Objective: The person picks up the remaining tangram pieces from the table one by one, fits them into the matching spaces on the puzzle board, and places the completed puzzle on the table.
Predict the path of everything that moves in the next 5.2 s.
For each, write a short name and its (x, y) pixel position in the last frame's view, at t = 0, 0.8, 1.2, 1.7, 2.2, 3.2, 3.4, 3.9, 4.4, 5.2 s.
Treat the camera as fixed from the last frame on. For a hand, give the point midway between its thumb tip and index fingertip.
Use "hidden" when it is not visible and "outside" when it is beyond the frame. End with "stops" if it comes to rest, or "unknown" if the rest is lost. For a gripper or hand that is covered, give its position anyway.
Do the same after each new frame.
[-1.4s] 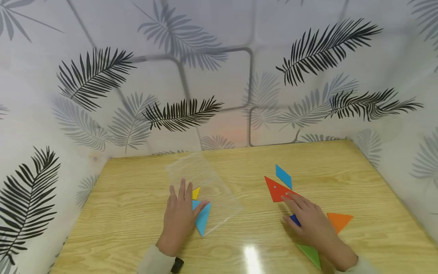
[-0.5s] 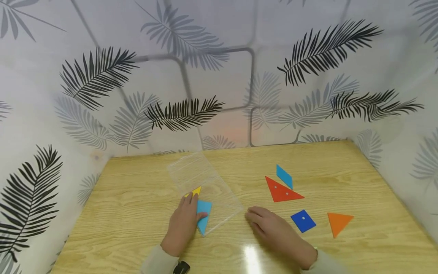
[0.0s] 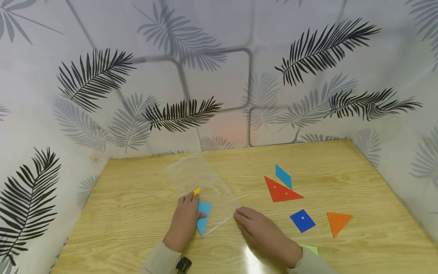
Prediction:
clear plastic hinged puzzle case: (204, 190) (207, 191) (212, 189) (217, 188) (225, 189) (236, 190) (236, 190) (241, 192) (245, 193) (245, 192)
left hand: (205, 200) (206, 200) (210, 198) (214, 197) (220, 197) (232, 197) (232, 197) (234, 199) (238, 200) (238, 200)
right hand: (236, 213) (236, 215) (240, 216) (244, 220) (248, 220) (260, 216) (261, 215) (262, 218) stops

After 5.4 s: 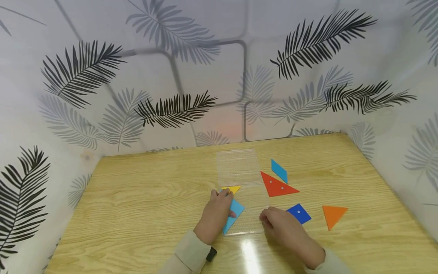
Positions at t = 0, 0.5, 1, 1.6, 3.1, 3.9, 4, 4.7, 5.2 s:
large red triangle piece: (276, 186) (276, 186) (276, 186) (273, 185) (272, 191) (286, 192) (284, 194) (270, 217) (269, 218)
dark blue square piece: (299, 213) (299, 213) (294, 220) (294, 223) (292, 232) (288, 236) stops
right hand: (260, 215) (263, 210) (274, 190) (269, 190) (273, 191) (280, 190) (279, 192) (266, 204) (266, 203)

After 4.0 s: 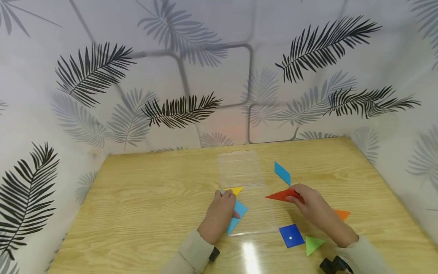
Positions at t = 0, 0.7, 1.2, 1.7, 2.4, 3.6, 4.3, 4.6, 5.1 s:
large red triangle piece: (287, 196) (273, 218) (271, 220) (263, 222) (252, 224) (248, 225) stops
right hand: (282, 193) (269, 205) (269, 205) (262, 207) (253, 209) (249, 209) stops

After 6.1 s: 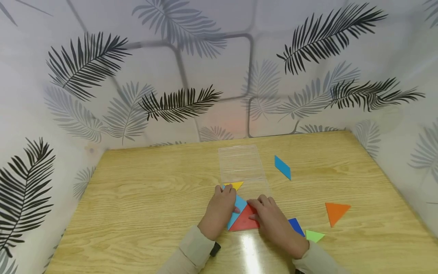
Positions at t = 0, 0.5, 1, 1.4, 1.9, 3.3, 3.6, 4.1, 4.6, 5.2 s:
right hand: (247, 203) (247, 202) (247, 202) (247, 202) (247, 202) (248, 202) (256, 194) (276, 167) (274, 160) (270, 165)

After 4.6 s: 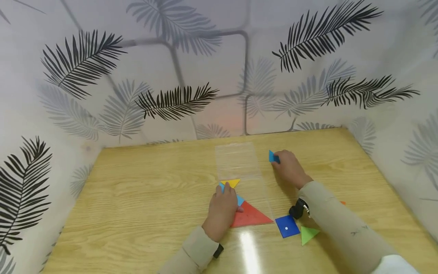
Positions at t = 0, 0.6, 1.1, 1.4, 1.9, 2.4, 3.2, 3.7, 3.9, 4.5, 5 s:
blue parallelogram piece: (274, 158) (274, 168) (268, 164) (264, 167) (260, 174) (260, 193) (266, 202) (263, 203) (264, 203) (267, 206) (260, 200)
right hand: (270, 157) (267, 163) (262, 164) (257, 169) (257, 175) (248, 181) (254, 187) (251, 191) (251, 190) (252, 194) (251, 184)

